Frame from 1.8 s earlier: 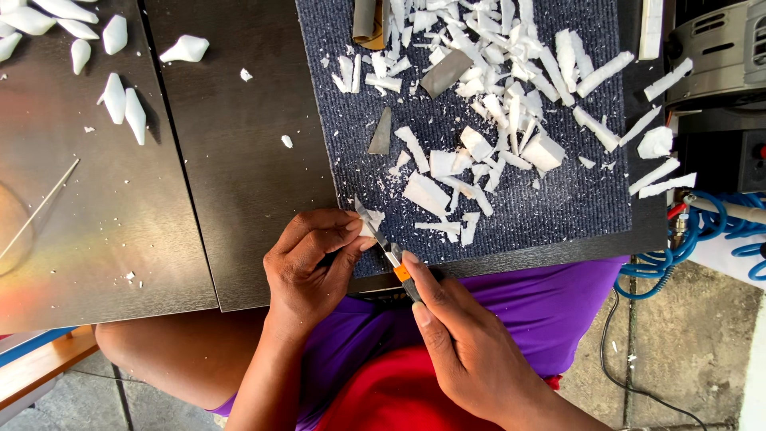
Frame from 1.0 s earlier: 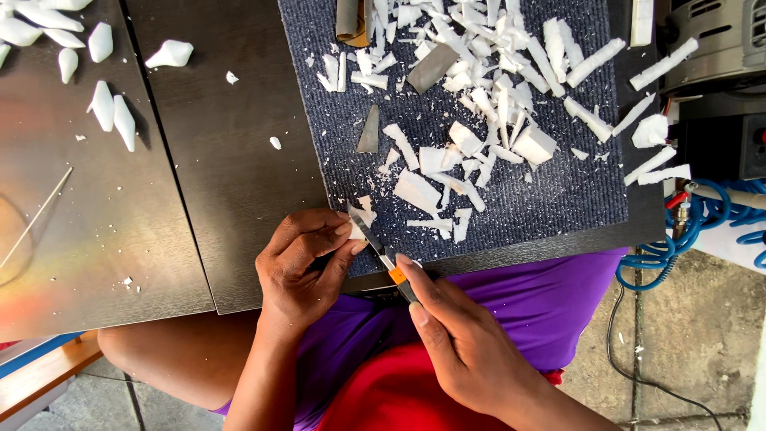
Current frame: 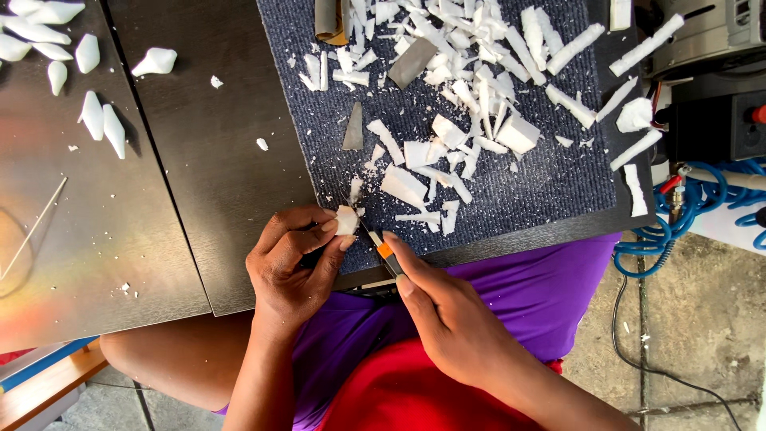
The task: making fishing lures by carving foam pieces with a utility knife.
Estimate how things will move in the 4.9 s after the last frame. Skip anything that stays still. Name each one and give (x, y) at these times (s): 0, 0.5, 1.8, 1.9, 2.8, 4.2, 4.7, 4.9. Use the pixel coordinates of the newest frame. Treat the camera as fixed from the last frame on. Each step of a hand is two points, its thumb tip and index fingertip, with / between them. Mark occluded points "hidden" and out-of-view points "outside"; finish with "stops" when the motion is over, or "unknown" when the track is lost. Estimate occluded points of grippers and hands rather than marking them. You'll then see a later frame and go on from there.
orange and black utility knife: (387, 253) (415, 277) (385, 285) (384, 287) (381, 287) (374, 244) (383, 281) (377, 275)
right hand: (402, 283)/(387, 233) (438, 311)/(417, 259) (406, 322)/(391, 268) (404, 325)/(390, 269) (398, 325)/(386, 268) (391, 281)/(377, 225) (402, 321)/(386, 264) (396, 314)/(382, 254)

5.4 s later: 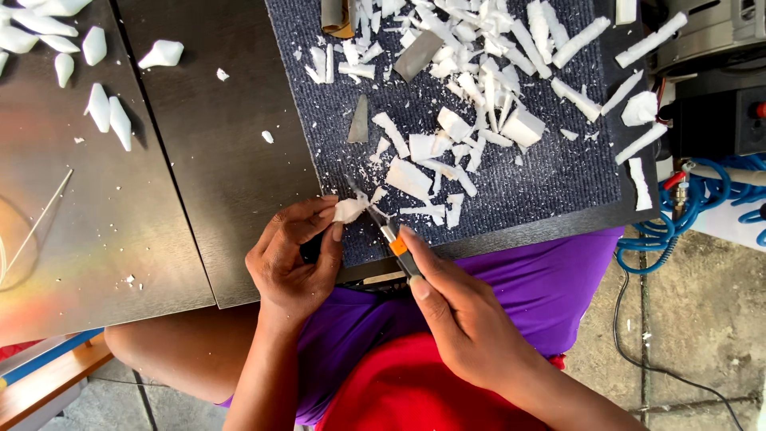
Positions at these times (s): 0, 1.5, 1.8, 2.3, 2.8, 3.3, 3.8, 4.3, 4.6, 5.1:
orange and black utility knife: (399, 248) (384, 270) (388, 274) (389, 255) (400, 263) (396, 283) (395, 285) (391, 258) (398, 286) (396, 287)
left hand: (334, 223)/(332, 222) (343, 230)/(330, 250) (348, 233)/(335, 248) (345, 232)/(330, 252) (356, 225)/(333, 225) (347, 232)/(334, 227) (347, 236)/(339, 250) (349, 235)/(341, 249) (349, 238)/(340, 251) (346, 236)/(333, 258)
right hand: (418, 285)/(405, 231) (402, 311)/(386, 253) (405, 310)/(390, 255) (407, 291)/(391, 239) (419, 298)/(403, 247) (416, 323)/(401, 266) (417, 324)/(398, 265) (411, 296)/(395, 240) (420, 323)/(401, 264) (419, 324)/(400, 266)

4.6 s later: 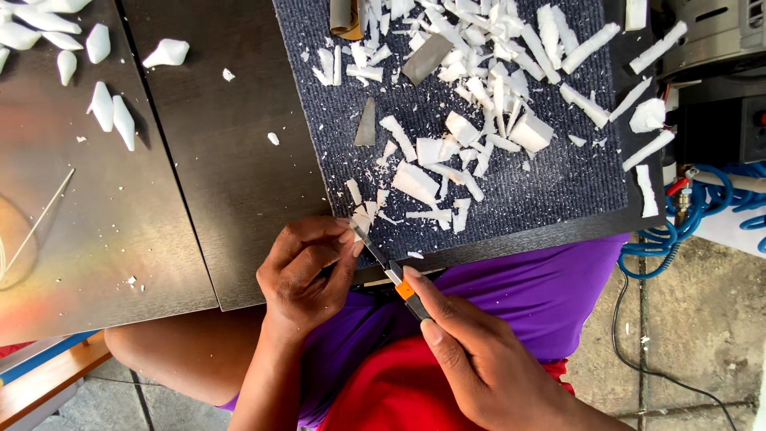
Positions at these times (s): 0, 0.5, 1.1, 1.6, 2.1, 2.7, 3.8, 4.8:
orange and black utility knife: (406, 291) (403, 292) (402, 296) (402, 296) (398, 291) (396, 283) (398, 258) (417, 283)
right hand: (428, 329)/(409, 269) (427, 331)/(408, 271) (426, 335)/(409, 276) (427, 337)/(409, 276) (422, 332)/(403, 271) (419, 322)/(399, 262) (420, 290)/(401, 240) (439, 313)/(416, 263)

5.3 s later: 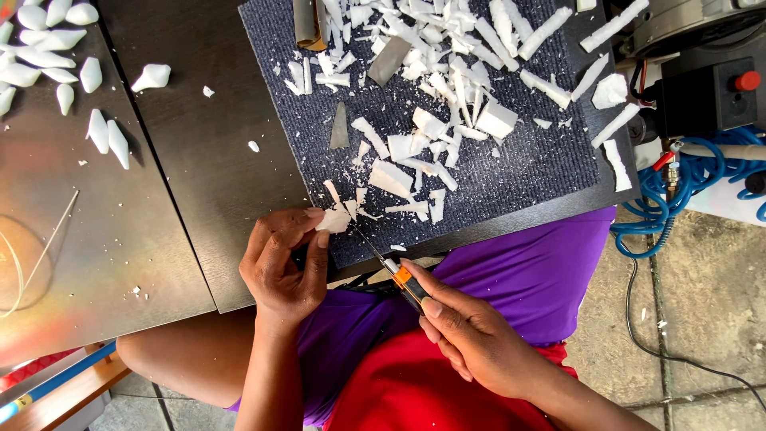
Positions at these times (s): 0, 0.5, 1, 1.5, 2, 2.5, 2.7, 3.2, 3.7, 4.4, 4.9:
orange and black utility knife: (403, 277) (403, 274) (400, 276) (396, 273) (394, 263) (409, 268) (410, 270) (396, 263) (408, 264) (380, 279) (375, 273)
left hand: (321, 230)/(319, 218) (313, 238)/(323, 208) (326, 229)/(321, 212) (329, 227)/(302, 204) (333, 226)/(307, 213) (332, 228)/(311, 208) (334, 229)/(327, 211) (339, 228)/(323, 206) (335, 225)/(322, 209) (327, 230)/(323, 233) (331, 232)/(327, 238)
right hand: (430, 305)/(406, 262) (425, 308)/(406, 258) (423, 311)/(401, 260) (418, 307)/(399, 253) (414, 292)/(397, 245) (428, 283)/(408, 244) (433, 277)/(401, 245) (414, 291)/(399, 243) (427, 285)/(415, 236) (401, 315)/(386, 262) (397, 310)/(376, 255)

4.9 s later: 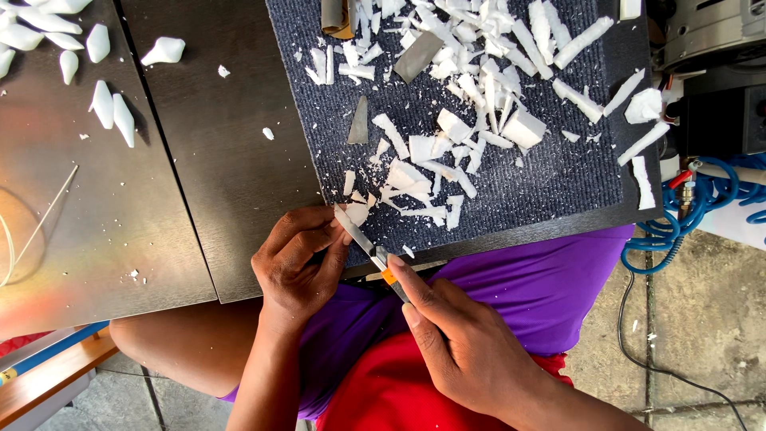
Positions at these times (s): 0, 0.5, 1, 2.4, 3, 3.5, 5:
orange and black utility knife: (390, 277) (392, 274) (393, 269) (441, 267) (443, 258) (431, 261) (394, 271)
white foam lure piece: (354, 215) (355, 214) (357, 214) (348, 208) (343, 212) (337, 213) (353, 207)
left hand: (346, 230)/(342, 236) (349, 230)/(343, 234) (350, 230)/(341, 237) (343, 220)/(344, 193) (350, 226)/(326, 215) (338, 224)/(320, 215) (348, 222)/(338, 219)
right hand: (410, 316)/(393, 258) (411, 314)/(396, 256) (413, 309)/(398, 252) (465, 293)/(444, 243) (459, 299)/(455, 242) (442, 304)/(441, 245) (410, 309)/(397, 253)

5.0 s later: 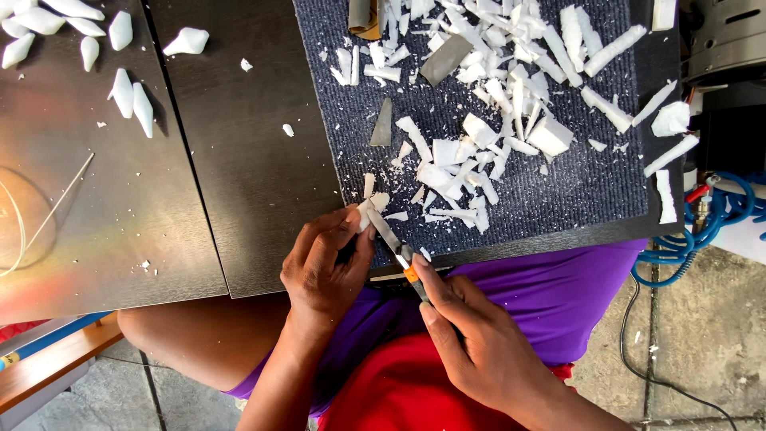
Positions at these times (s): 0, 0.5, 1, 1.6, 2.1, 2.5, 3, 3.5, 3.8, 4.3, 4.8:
orange and black utility knife: (412, 275) (409, 266) (412, 267) (410, 257) (433, 269) (414, 279) (404, 258) (406, 252) (405, 244) (422, 256) (431, 275)
white foam lure piece: (371, 208) (371, 210) (371, 210) (371, 212) (370, 215) (371, 213) (372, 215) (371, 216) (368, 219) (365, 221) (347, 222)
left hand: (365, 224)/(356, 221) (366, 223)/(356, 221) (365, 223)/(357, 219) (367, 227)/(360, 224) (362, 232)/(357, 226) (363, 229)/(361, 229) (365, 230)/(364, 234) (364, 231)/(364, 233) (364, 231)/(364, 232) (363, 238)/(346, 230) (346, 244)/(325, 221)
right hand: (428, 314)/(416, 257) (424, 309)/(415, 250) (428, 308)/(418, 248) (425, 298)/(413, 238) (446, 310)/(441, 249) (430, 318)/(418, 261) (420, 296)/(405, 237) (424, 293)/(410, 234) (419, 283)/(409, 225) (434, 298)/(427, 236) (452, 310)/(437, 256)

